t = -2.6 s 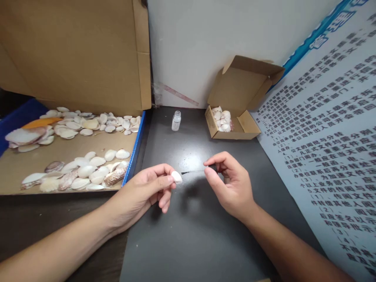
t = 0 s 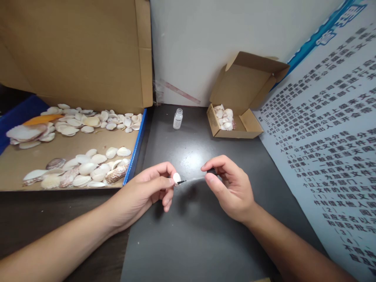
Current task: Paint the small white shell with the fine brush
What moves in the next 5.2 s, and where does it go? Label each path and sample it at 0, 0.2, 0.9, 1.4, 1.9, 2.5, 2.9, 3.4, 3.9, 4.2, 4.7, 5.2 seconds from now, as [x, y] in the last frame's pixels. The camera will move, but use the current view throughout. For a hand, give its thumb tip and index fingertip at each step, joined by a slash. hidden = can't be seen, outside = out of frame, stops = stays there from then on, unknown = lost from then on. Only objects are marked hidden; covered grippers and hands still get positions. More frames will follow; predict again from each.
fine brush with black cap: [196, 178] [199, 173] [196, 181] [195, 180] [198, 177] [198, 177] [199, 179] [204, 177] [200, 177] [200, 182] [203, 181] [199, 181]
left hand: [178, 180]/[176, 184] [178, 180]/[176, 184] [176, 182]/[174, 186] [176, 183]/[174, 185] [177, 183]/[175, 186] [180, 181]/[175, 187] [183, 181]/[176, 187] stops
right hand: [204, 175]/[202, 174] [203, 173]/[203, 171] [202, 179]/[201, 178] [201, 177]/[201, 176] [201, 177]/[203, 176] [202, 177]/[203, 174] [202, 180]/[203, 177] [209, 175]/[208, 177] [204, 175]/[205, 176] [204, 179]/[206, 181] [209, 176]/[209, 180] [203, 179]/[206, 182]

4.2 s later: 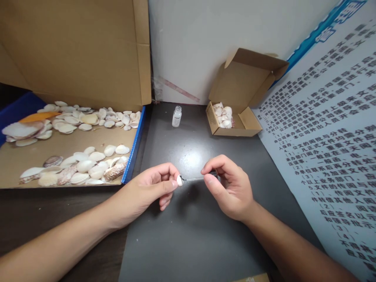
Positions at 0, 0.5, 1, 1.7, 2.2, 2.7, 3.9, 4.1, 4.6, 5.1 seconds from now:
small white shell: [180, 181] [180, 181] [180, 180] [180, 181] [179, 181] [179, 184] [183, 188] [183, 188] [179, 187] [178, 188]
left hand: [184, 181]/[177, 186] [184, 181]/[177, 186] [184, 181]/[176, 187] [184, 181]/[177, 186] [181, 183]/[176, 187] [181, 185]/[176, 191] [187, 187]/[179, 195] [187, 186]/[180, 195] [180, 189]/[176, 195] [183, 186]/[176, 193]
right hand: [203, 176]/[204, 178] [208, 173]/[208, 177] [202, 176]/[205, 179] [204, 170]/[207, 176] [204, 173]/[207, 179] [205, 176]/[209, 182] [204, 178]/[208, 184] [209, 173]/[212, 179] [204, 175]/[207, 182] [202, 176]/[206, 182]

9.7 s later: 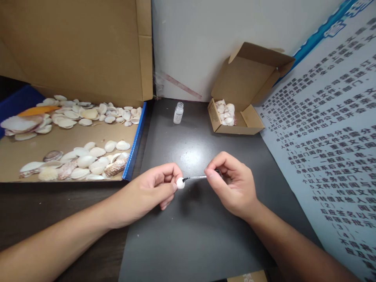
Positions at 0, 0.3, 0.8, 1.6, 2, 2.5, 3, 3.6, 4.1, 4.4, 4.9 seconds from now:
small white shell: [180, 183] [178, 180] [178, 178] [177, 177] [176, 175] stops
left hand: [186, 182]/[179, 189] [181, 181]/[177, 186] [181, 181]/[176, 185] [180, 179]/[176, 183] [179, 177]/[173, 182] [181, 175]/[174, 181] [180, 177]/[172, 181] stops
right hand: [204, 172]/[211, 179] [202, 175]/[209, 182] [205, 171]/[210, 178] [205, 170]/[210, 179] [204, 170]/[209, 177] [206, 170]/[209, 178] [204, 173]/[208, 180] [203, 174]/[207, 181] [201, 176]/[206, 182] [201, 180]/[205, 184] [203, 173]/[208, 180]

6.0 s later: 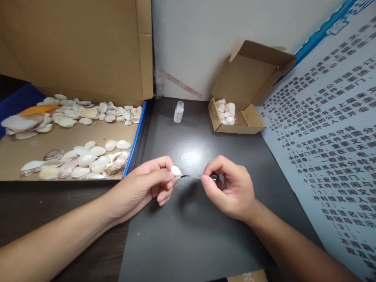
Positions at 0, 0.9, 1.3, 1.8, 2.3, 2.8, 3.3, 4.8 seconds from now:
small white shell: [176, 172] [177, 172] [176, 173] [176, 173] [177, 175] [175, 176] [174, 176] [176, 181]
fine brush with black cap: [199, 177] [201, 171] [201, 172] [197, 176] [200, 170] [198, 164] [203, 171] [202, 175]
left hand: [180, 174]/[171, 180] [178, 174]/[173, 179] [178, 174]/[174, 179] [179, 175]/[174, 180] [180, 178]/[173, 181] [176, 177]/[172, 179] [174, 179]/[171, 180] [178, 183]/[174, 183]
right hand: [204, 176]/[209, 184] [204, 172]/[212, 171] [205, 173]/[212, 168] [204, 175]/[209, 168] [202, 174]/[212, 170] [206, 172]/[205, 169] [213, 175]/[210, 167] [210, 177]/[207, 172]

